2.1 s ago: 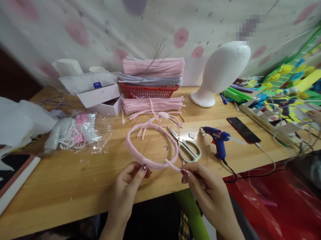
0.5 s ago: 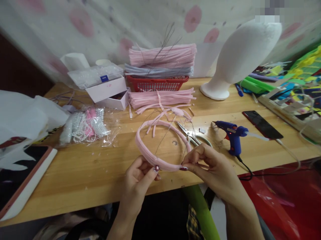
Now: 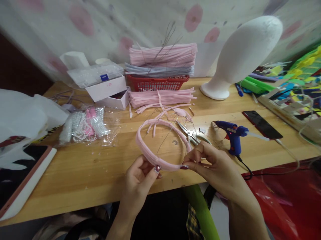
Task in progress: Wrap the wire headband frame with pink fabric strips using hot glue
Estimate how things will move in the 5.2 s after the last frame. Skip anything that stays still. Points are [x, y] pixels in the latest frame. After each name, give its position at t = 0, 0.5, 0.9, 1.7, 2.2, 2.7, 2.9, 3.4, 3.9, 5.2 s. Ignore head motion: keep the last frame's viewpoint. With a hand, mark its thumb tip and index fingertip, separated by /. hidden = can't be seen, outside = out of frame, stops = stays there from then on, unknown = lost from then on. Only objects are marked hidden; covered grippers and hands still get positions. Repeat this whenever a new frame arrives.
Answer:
long pink fuzzy strip: [181, 167] [181, 169] [179, 169] [179, 168] [180, 166] [191, 162] [191, 162] [192, 163] stops
left hand: [161, 164]/[159, 161] [162, 168]/[161, 164] [160, 169]/[158, 165] [164, 164]/[163, 162] [164, 166]/[164, 166] stops
right hand: [183, 162]/[200, 163] [184, 163]/[200, 165] [181, 163]/[190, 168] [176, 167]/[177, 169] [177, 165]/[177, 164] [183, 164]/[174, 164] [184, 164]/[174, 164] [186, 163]/[175, 163] [187, 162]/[176, 163] [183, 163]/[174, 165]

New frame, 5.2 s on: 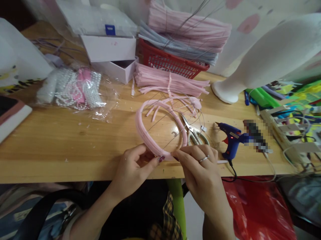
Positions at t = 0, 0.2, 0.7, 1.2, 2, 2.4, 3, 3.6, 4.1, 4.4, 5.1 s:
pink-wrapped wire headband frame: [162, 130] [162, 129] [162, 133] [165, 132] [165, 139] [166, 138] [166, 138] [185, 134] [202, 140] [201, 148] [182, 124]
long pink fuzzy strip: [191, 160] [191, 160] [191, 154] [199, 163] [200, 168] [199, 167] [198, 165] [231, 157] [233, 158] [235, 159] [239, 161]
left hand: [161, 156]/[160, 157] [161, 156]/[159, 158] [162, 156]/[157, 155] [158, 149]/[154, 154] [151, 147]/[149, 148] [155, 148]/[150, 143] [159, 148]/[152, 150] [178, 126]/[163, 126] unknown
right hand: [183, 156]/[173, 157] [183, 157]/[174, 155] [191, 160]/[190, 156] [187, 159]/[186, 162] [185, 165]/[193, 162] [186, 160]/[201, 161] [186, 159]/[203, 162] [214, 147]/[218, 140] [238, 161]/[244, 169] [241, 178]/[259, 196] [210, 167]/[227, 144]

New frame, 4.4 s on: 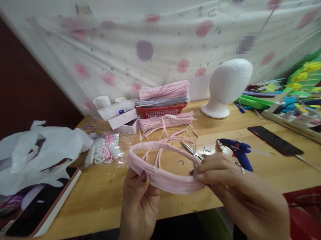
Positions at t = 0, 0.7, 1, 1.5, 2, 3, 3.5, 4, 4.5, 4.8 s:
pink-wrapped wire headband frame: [167, 165] [165, 154] [165, 167] [164, 170] [164, 174] [172, 167] stops
left hand: [146, 171]/[141, 164] [158, 179]/[152, 174] [153, 175]/[153, 172] [149, 179]/[153, 178] [153, 183]/[153, 186] [135, 185]/[134, 187] [135, 186]/[137, 177] [144, 202]/[135, 206] [135, 186]/[139, 192] [129, 192]/[122, 192]
right hand: [207, 180]/[199, 183] [196, 180]/[202, 159] [190, 176]/[186, 182] [182, 180]/[180, 186] [178, 189]/[174, 195] [184, 182]/[183, 190] [183, 182]/[183, 189] [183, 181]/[183, 188] stops

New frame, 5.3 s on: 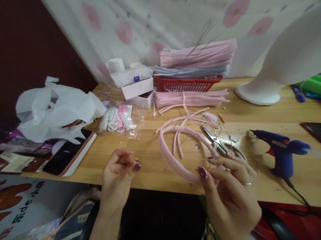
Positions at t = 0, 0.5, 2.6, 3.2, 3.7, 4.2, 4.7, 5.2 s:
pink-wrapped wire headband frame: [190, 151] [189, 152] [213, 159] [281, 225] [257, 207] [214, 201] [206, 200] [205, 198]
long pink fuzzy strip: hidden hidden [192, 208] [171, 225] [137, 215] [131, 179] [114, 181] [116, 175]
left hand: [139, 161]/[129, 153] [129, 152]/[134, 147] [171, 165]/[166, 163] [176, 169]/[185, 174] [150, 160]/[169, 165] [180, 168]/[181, 166] [182, 165]/[179, 167] [180, 163]/[179, 167]
right hand: [202, 169]/[202, 175] [203, 170]/[202, 176] [218, 173]/[214, 186] [206, 154]/[204, 167] [214, 157]/[210, 169] [211, 169]/[205, 181] [206, 171]/[199, 185] [203, 167]/[199, 176]

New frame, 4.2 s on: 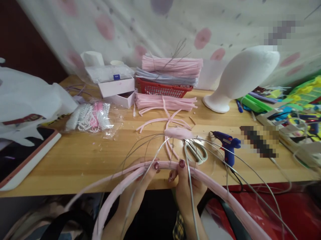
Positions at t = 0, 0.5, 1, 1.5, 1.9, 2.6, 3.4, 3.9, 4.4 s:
pink-wrapped wire headband frame: [181, 190] [175, 190] [174, 189] [176, 186] [177, 186] [184, 186] [183, 188] [190, 191] [194, 195]
long pink fuzzy strip: [103, 180] [83, 184] [84, 177] [68, 188] [67, 197] [64, 193] [95, 206] [110, 213] [120, 218]
left hand: [155, 164]/[156, 163] [157, 162]/[154, 164] [155, 160]/[154, 164] [153, 163]/[153, 163] [151, 161]/[151, 164] [148, 162]/[149, 165] [147, 163]/[150, 163] [149, 166]/[152, 163] [151, 168]/[156, 164]
right hand: [180, 163]/[175, 174] [176, 165]/[170, 178] [174, 162]/[170, 171] [174, 160]/[170, 174] [174, 161]/[169, 172] [168, 158]/[166, 172] [159, 162]/[160, 166] [161, 162]/[163, 164] [165, 162]/[166, 166]

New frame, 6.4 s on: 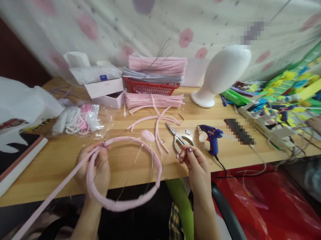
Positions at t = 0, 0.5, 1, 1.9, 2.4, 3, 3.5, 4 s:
pink-wrapped wire headband frame: [124, 172] [135, 142] stops
long pink fuzzy strip: [55, 192] [125, 183] [117, 187] stops
left hand: [103, 147]/[103, 147] [108, 150]/[108, 136] [162, 200]/[168, 194] [156, 214]/[148, 218] [118, 166]/[115, 196] [131, 168]/[137, 160] [125, 164]/[128, 165] [131, 166]/[130, 163]
right hand: [189, 148]/[182, 149] [196, 159]/[190, 172] [180, 189]/[162, 209] [154, 210]/[158, 212] [159, 164]/[159, 175] [150, 161]/[142, 165] [145, 166]/[132, 163] [147, 160]/[132, 165]

